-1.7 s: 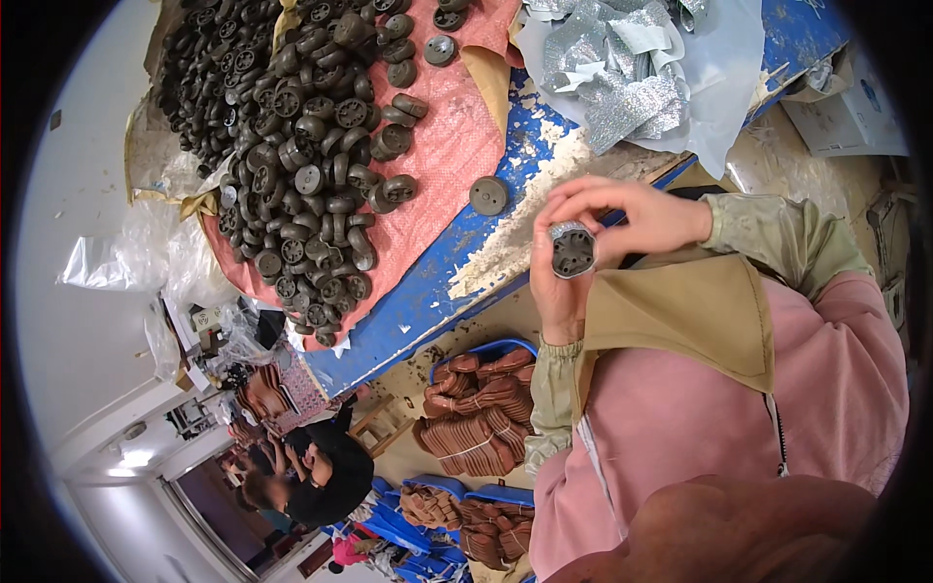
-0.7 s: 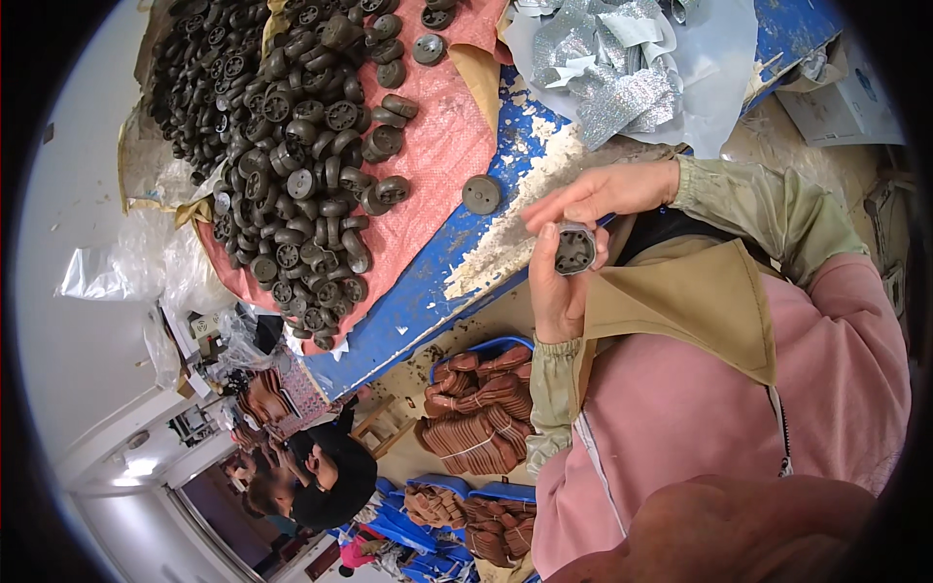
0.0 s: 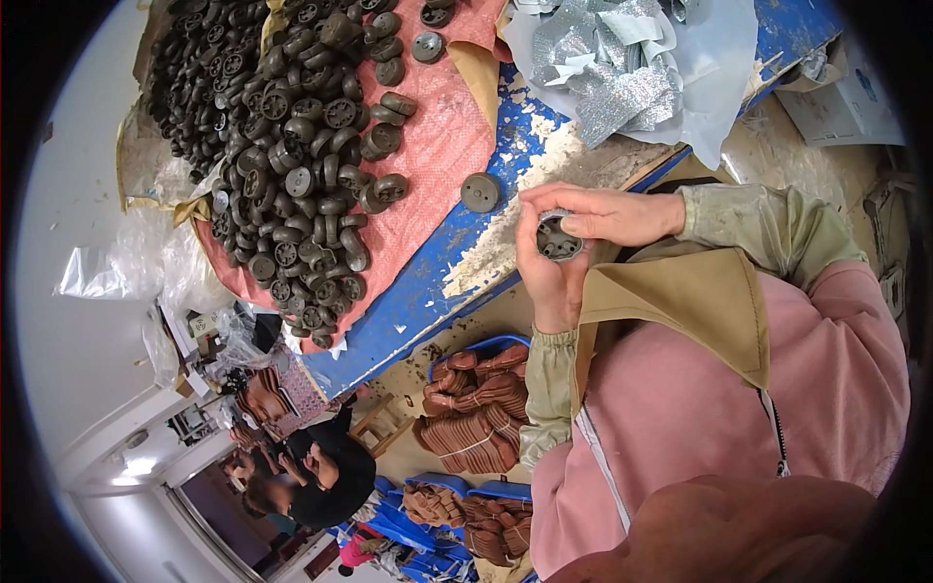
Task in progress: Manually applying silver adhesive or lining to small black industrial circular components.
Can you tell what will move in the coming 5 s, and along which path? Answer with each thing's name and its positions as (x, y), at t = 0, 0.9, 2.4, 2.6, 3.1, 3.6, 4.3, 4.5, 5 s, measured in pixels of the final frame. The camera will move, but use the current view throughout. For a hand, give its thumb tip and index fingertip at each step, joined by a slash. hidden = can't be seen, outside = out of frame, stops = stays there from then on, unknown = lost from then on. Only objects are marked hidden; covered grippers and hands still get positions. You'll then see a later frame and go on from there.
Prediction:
black wheel with silver lining: (558, 236) (561, 224) (555, 246) (572, 247) (577, 249) (577, 250) (557, 240) (553, 237) (551, 227)
left hand: (518, 208)/(545, 193) (519, 215)/(549, 188) (501, 228)/(552, 203) (527, 217)/(576, 207) (529, 214)/(581, 211) (541, 217)/(580, 206) (506, 215)/(548, 205) (504, 218)/(541, 210) (493, 221)/(526, 193)
right hand: (570, 232)/(530, 206) (567, 255)/(532, 206) (574, 204)/(546, 195) (566, 208)/(539, 214) (560, 228)/(536, 232) (562, 222)/(532, 227) (580, 256)/(531, 215) (565, 247)/(529, 215) (562, 245)/(521, 205)

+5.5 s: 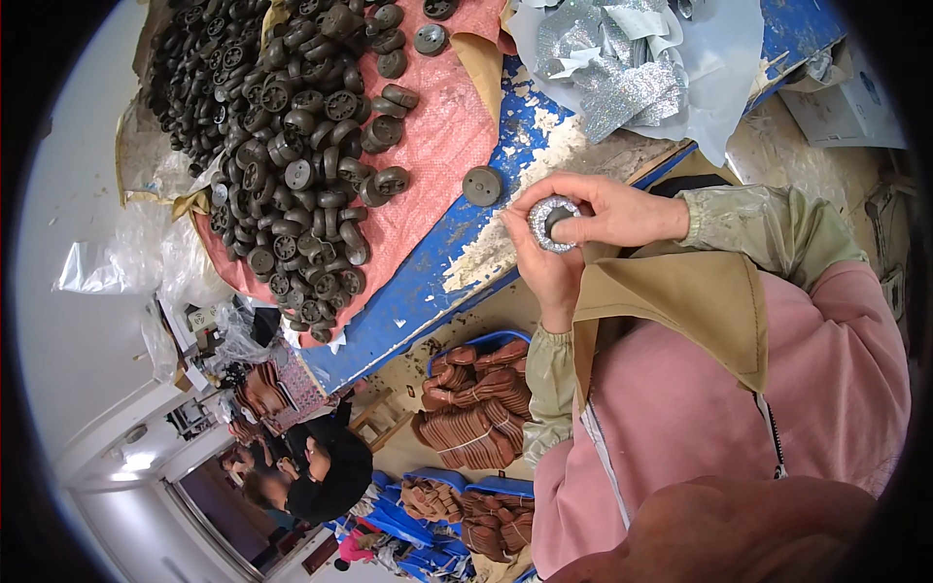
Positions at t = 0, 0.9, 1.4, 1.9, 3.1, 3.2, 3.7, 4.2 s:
black wheel with silver lining: (555, 224) (568, 224) (564, 198) (562, 201) (543, 188) (547, 185) (545, 188) (541, 198)
left hand: (498, 219)/(535, 188) (531, 204)/(547, 191) (523, 186)/(544, 185) (504, 189)/(541, 170) (560, 204)/(503, 176) (565, 205)/(514, 173) (562, 210)/(519, 177) (516, 225)/(509, 204)
right hand: (561, 243)/(526, 210) (562, 205)/(534, 204) (576, 211)/(536, 177) (583, 218)/(531, 184) (582, 190)/(530, 163) (586, 186)/(533, 163) (576, 185)/(532, 163) (560, 194)/(518, 185)

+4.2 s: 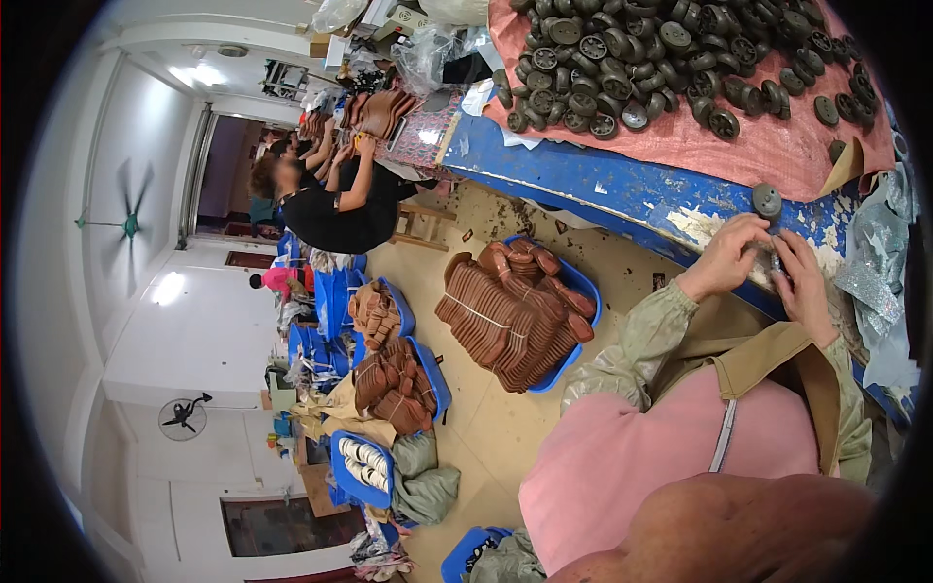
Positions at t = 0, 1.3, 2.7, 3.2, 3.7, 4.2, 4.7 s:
black wheel with silver lining: (776, 261) (815, 287) hidden hidden hidden hidden hidden
left hand: (751, 251)/(767, 238) (753, 242)/(760, 228) (764, 241)/(768, 233) (764, 239)/(767, 233) (764, 235)/(767, 232) stops
right hand: (783, 275)/(778, 237) (827, 264)/(811, 264) unknown

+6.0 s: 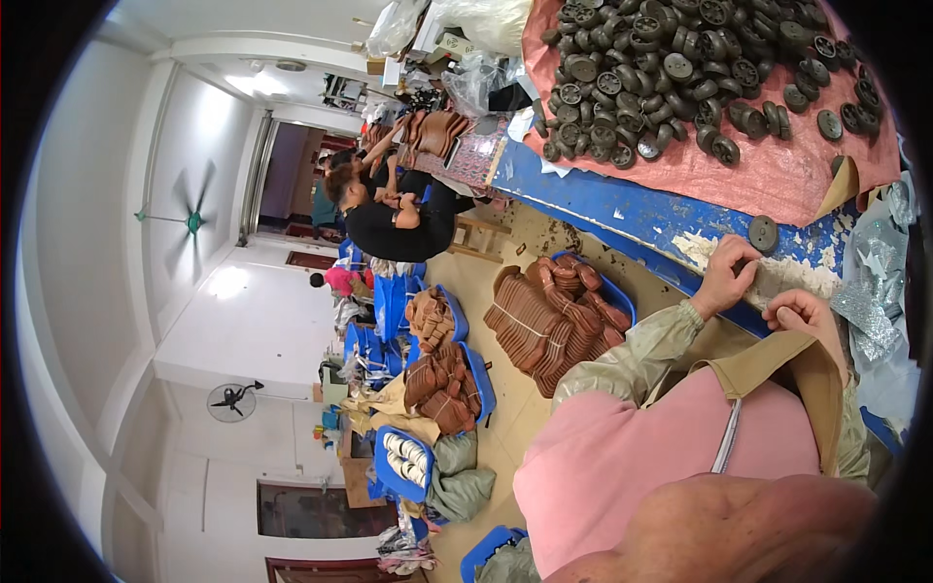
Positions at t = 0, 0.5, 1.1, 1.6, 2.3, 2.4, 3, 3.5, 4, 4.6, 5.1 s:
silver glitter strip: hidden hidden hidden hidden hidden hidden hidden hidden (863, 309) (869, 317) (837, 280)
left hand: (753, 265)/(754, 259) (756, 266)/(758, 257) (778, 263)/(779, 253) (763, 255)/(766, 248) (764, 252)/(765, 246) (764, 252)/(765, 246) (755, 252)/(756, 242) (755, 255)/(767, 249) (735, 226)/(737, 205) (833, 322)/(837, 323) (834, 270)/(829, 271)
right hand: (780, 312)/(772, 309) (786, 296)/(781, 290) (798, 275)/(796, 250) (788, 274)/(783, 241) (783, 256)/(781, 230) (782, 254)/(782, 228) (796, 234)/(786, 243) (792, 254)/(780, 276) (880, 310)/(883, 299) (875, 324)/(880, 322) (853, 331)/(861, 297)

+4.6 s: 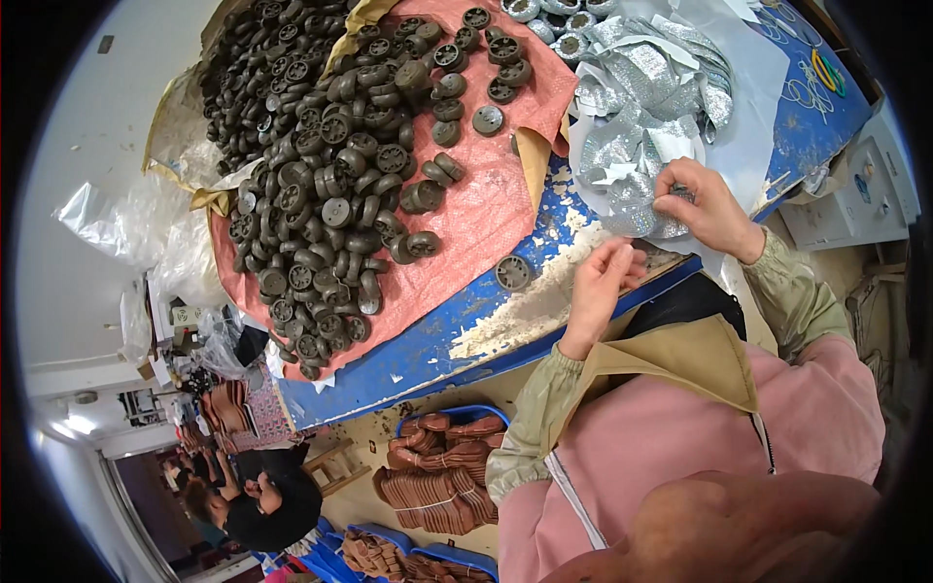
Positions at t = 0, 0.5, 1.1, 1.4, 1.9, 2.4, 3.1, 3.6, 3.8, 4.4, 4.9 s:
black plastic wheel: (513, 273) (513, 273) (513, 273) (513, 273) (513, 273) (513, 273) (521, 266) (529, 247) (523, 257) (497, 274) (493, 283)
silver glitter strip: (653, 208) (599, 223) (602, 193) (575, 201) (612, 185) (715, 220) (633, 216) (612, 253) (605, 263) (569, 257) (573, 280)
left hand: (629, 250)/(633, 244) (589, 221)/(586, 227) (581, 200)/(570, 198) (557, 214)/(540, 208) (614, 228)/(610, 216) (606, 160)/(606, 155) (543, 270)/(505, 249) (537, 247)/(511, 219) (545, 250)/(530, 220) (476, 287)/(488, 249) (517, 293)/(471, 269)
right hand: (663, 204)/(666, 196) (651, 233)/(631, 206) (644, 192)/(627, 184) (626, 167)/(620, 164) (617, 161)/(608, 163) (690, 119)/(665, 107) (627, 203)/(620, 199) (602, 235)/(598, 231) (598, 242)/(596, 242) (551, 235)/(551, 232) (541, 261)/(542, 257)

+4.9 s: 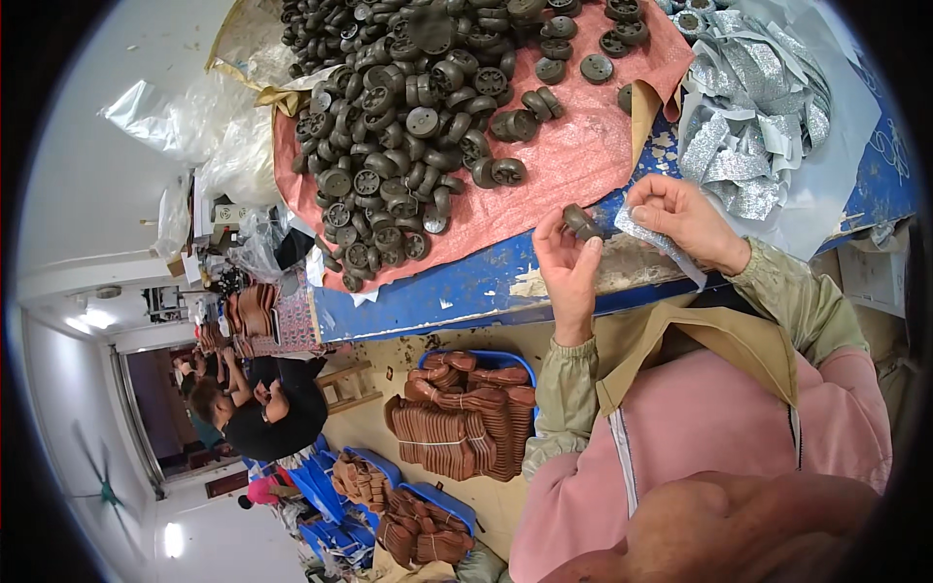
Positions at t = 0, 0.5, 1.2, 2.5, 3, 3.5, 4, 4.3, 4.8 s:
black plastic wheel: (582, 224) (589, 240) (592, 245) (596, 260) (586, 267) (595, 286) (591, 272) (591, 267) (600, 267)
silver glitter strip: (659, 243) (642, 249) (637, 262) (651, 255) (655, 238) (638, 249) (625, 260) stops
left hand: (600, 242)/(558, 207) (601, 248)/(565, 211) (622, 262)/(583, 214) (624, 241)/(608, 214) (627, 260)/(591, 198) (619, 302)/(616, 241) (610, 295)/(593, 248) (610, 281)/(582, 244) (621, 277)/(578, 233)
right hand: (634, 215)/(634, 212) (621, 224)/(622, 221) (618, 235)/(623, 237) (629, 225)/(633, 227) (636, 205)/(640, 209) (639, 265)/(619, 240) (638, 269)/(621, 260) (634, 272)/(617, 264) (631, 273)/(624, 273)

